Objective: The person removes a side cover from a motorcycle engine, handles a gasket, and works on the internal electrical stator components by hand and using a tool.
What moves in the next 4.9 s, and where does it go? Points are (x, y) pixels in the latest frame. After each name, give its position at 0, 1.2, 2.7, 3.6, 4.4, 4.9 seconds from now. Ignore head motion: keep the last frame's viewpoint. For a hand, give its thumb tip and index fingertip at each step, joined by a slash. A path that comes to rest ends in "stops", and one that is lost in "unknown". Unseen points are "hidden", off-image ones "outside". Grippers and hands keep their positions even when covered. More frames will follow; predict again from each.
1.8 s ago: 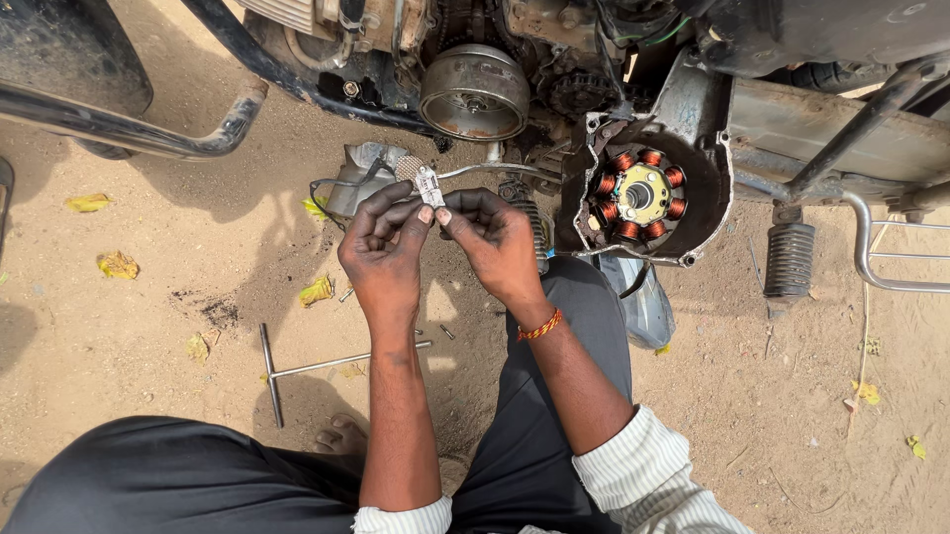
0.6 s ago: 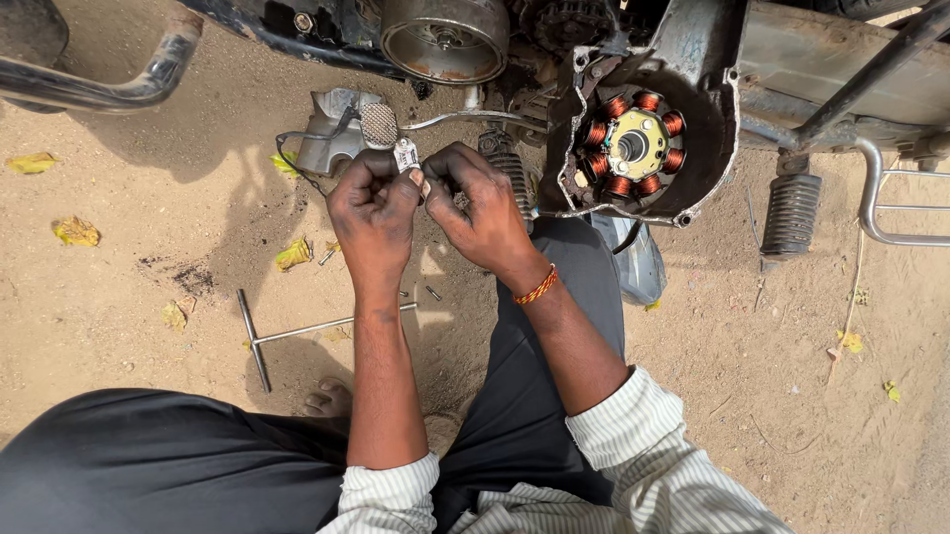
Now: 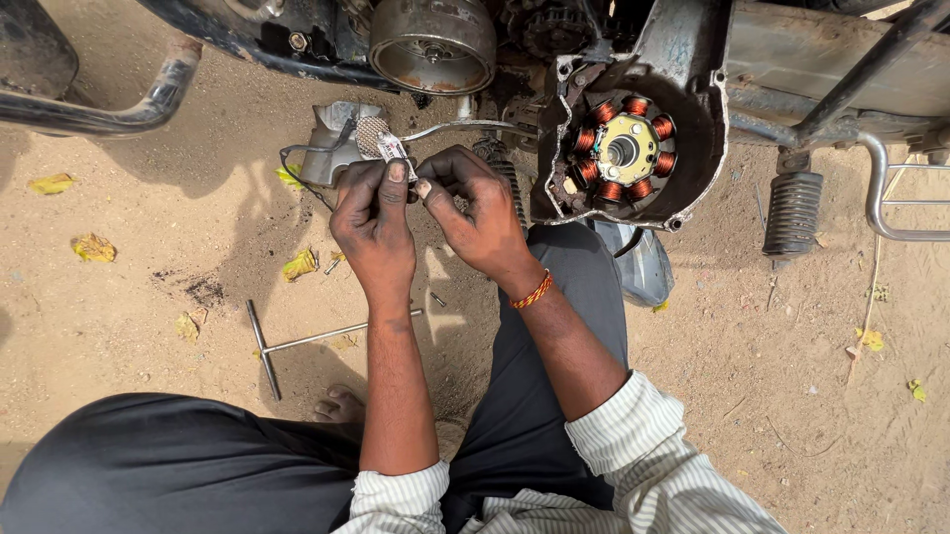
left hand: (398, 171)/(400, 175) (402, 175)/(404, 177) (378, 171)/(394, 128) (320, 272)/(322, 256) (365, 252)/(371, 259) (362, 253)/(371, 257)
right hand: (425, 187)/(428, 177) (418, 195)/(418, 181) (453, 194)/(413, 160) (448, 188)/(418, 158) outside outside

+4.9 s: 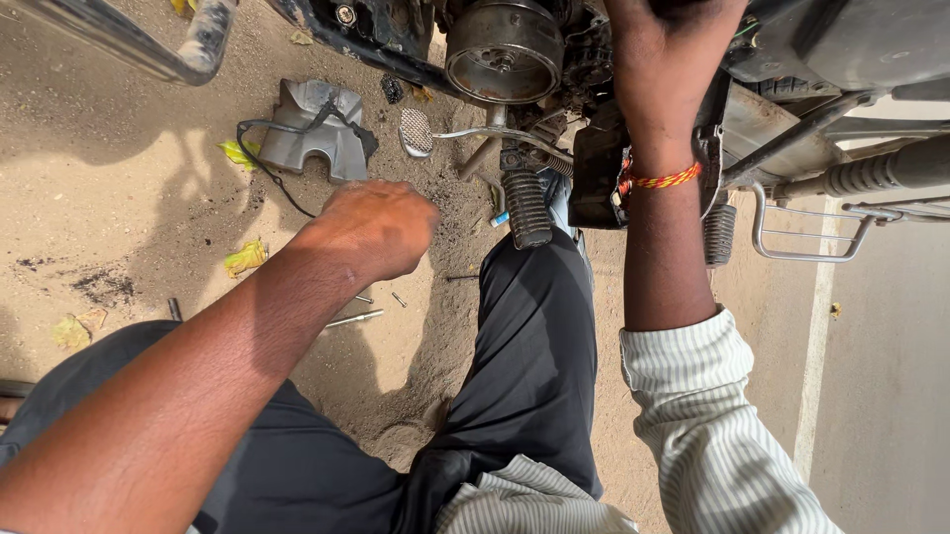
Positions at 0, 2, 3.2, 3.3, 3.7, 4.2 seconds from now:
left hand: (400, 235)/(400, 239) (235, 28)/(230, 8) (246, 113)/(228, 110) (252, 119)/(239, 117) (266, 123)/(260, 114) (301, 49)/(279, 37)
right hand: outside (462, 144)/(483, 90) (438, 136)/(449, 78) (443, 142)/(453, 86) (433, 154)/(442, 104) (445, 160)/(461, 116)

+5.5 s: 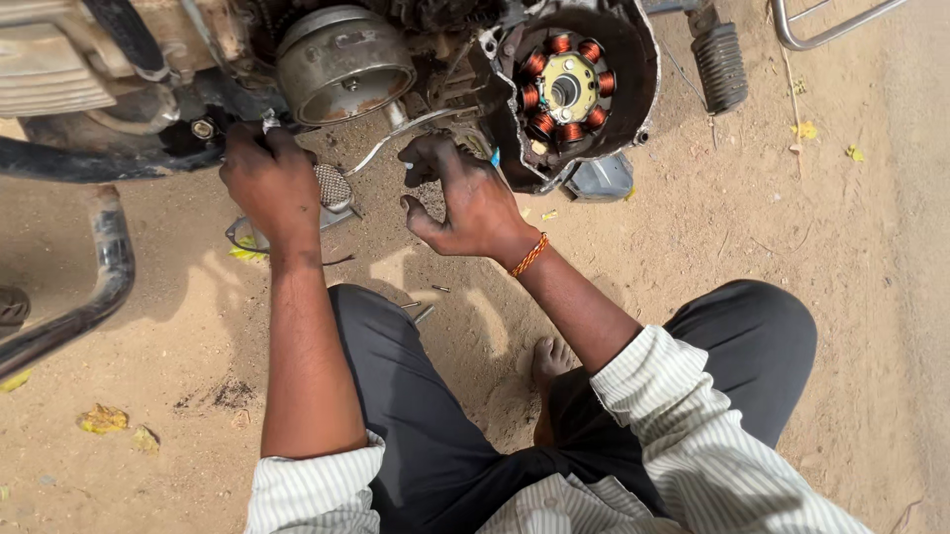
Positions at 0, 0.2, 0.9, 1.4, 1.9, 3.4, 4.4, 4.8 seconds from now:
small crumpled sealant tube: (270, 122) (284, 115) (267, 103) (279, 100) (266, 98) hidden hidden hidden
left hand: (274, 130)/(269, 128) (291, 125)/(263, 104) (271, 119)/(280, 104) (282, 111)/(288, 105) (272, 107)/(281, 100) (229, 95)/(226, 77) outside outside
right hand: (414, 208)/(422, 149) (441, 281)/(442, 227) (623, 182)/(573, 116) (605, 94)/(589, 15) (605, 50)/outside (692, 77)/(718, 35) (699, 79)/(663, 83) (689, 79)/(694, 91)

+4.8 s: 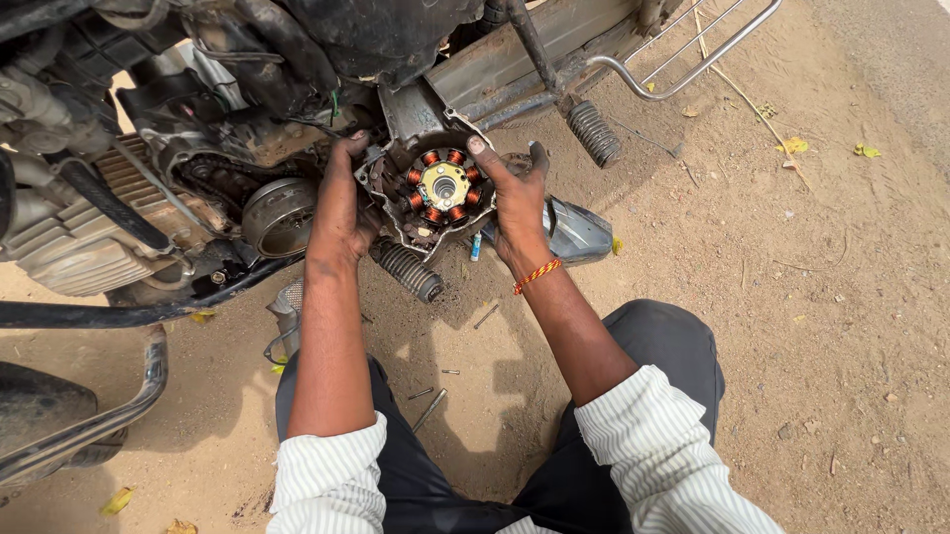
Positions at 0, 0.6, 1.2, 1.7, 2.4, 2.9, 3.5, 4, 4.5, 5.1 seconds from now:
engine side cover with copper stator coils: (435, 178) (417, 201) (415, 210) (415, 205) (415, 199) (407, 200) (409, 201) (411, 204) (408, 202) (402, 216)
left hand: (354, 137)/(380, 140) (357, 143)/(383, 145) (355, 148)/(380, 158) (350, 160)/(382, 158) (352, 167)/(369, 167) (340, 169)/(357, 163) (346, 166)/(359, 168) (347, 159)/(374, 158) (346, 170)/(365, 168) (330, 185)/(342, 151)
right hand: (479, 149)/(530, 144) (457, 203)/(527, 178) (454, 215)/(526, 190) (463, 211)/(533, 183) (460, 210)/(528, 182) (443, 217)/(533, 171) (430, 222)/(536, 167) (440, 218)/(530, 175) (427, 230)/(524, 169) (435, 235)/(509, 146)

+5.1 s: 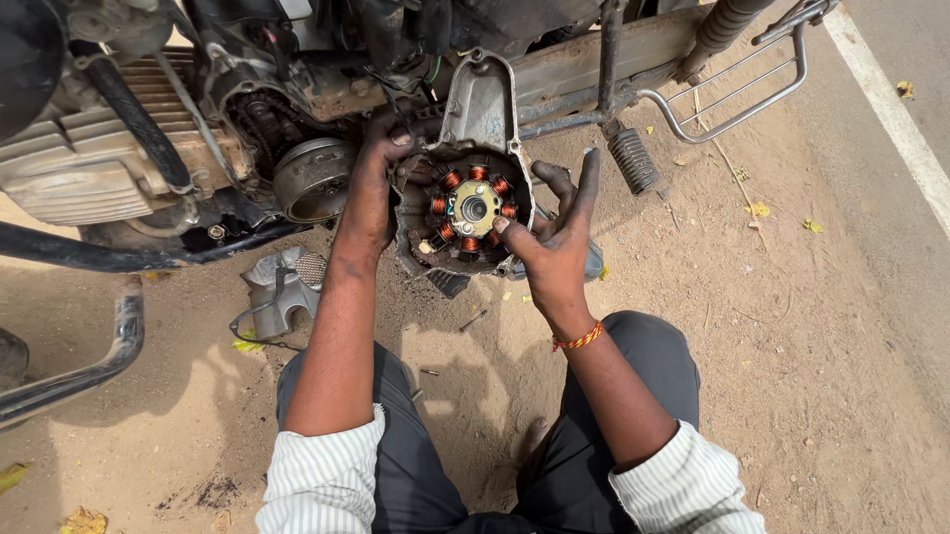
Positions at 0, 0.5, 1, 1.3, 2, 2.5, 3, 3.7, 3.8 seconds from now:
engine side cover with copper stator coils: (465, 193) (475, 183) (469, 179) (476, 177) (479, 171) (481, 169) (494, 163) (483, 165) (482, 162)
left hand: (394, 143)/(406, 108) (399, 90)/(378, 74) (387, 97)/(397, 84) (400, 100)/(401, 83) (401, 86)/(389, 63) (411, 83)/(399, 62) (406, 71)/(411, 62) (404, 96)/(395, 85) (411, 86)/(402, 80)
right hand: (504, 221)/(596, 146) (513, 216)/(607, 147) (505, 209)/(588, 141) (514, 203)/(586, 138) (514, 199)/(560, 141) (513, 191)/(552, 143) (514, 180)/(558, 132) (501, 185)/(544, 141) (503, 177)/(547, 136)

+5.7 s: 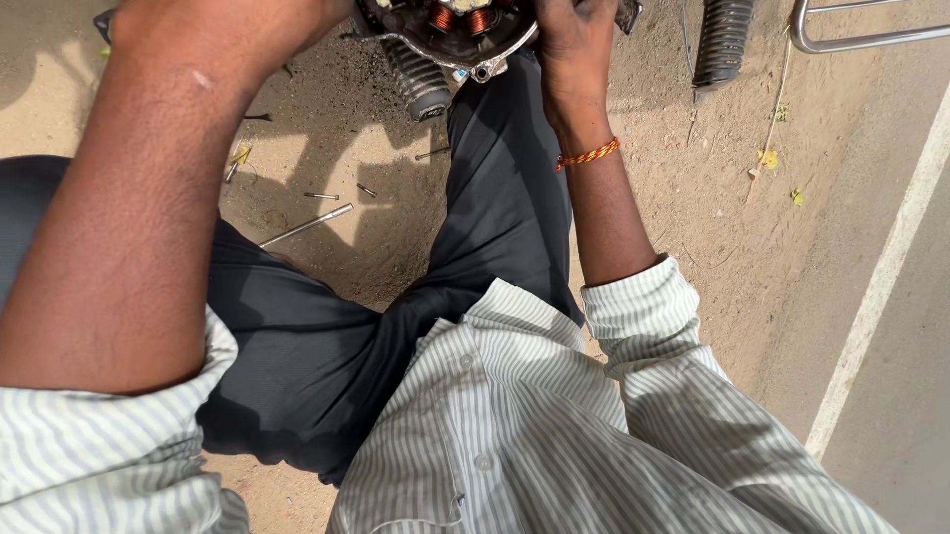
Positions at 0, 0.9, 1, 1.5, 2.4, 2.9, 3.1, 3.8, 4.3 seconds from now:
engine side cover with copper stator coils: (453, 21) outside outside outside outside outside outside outside outside
left hand: outside outside outside outside outside outside outside outside (421, 9)/outside
right hand: outside outside outside outside outside outside outside outside (411, 7)/outside

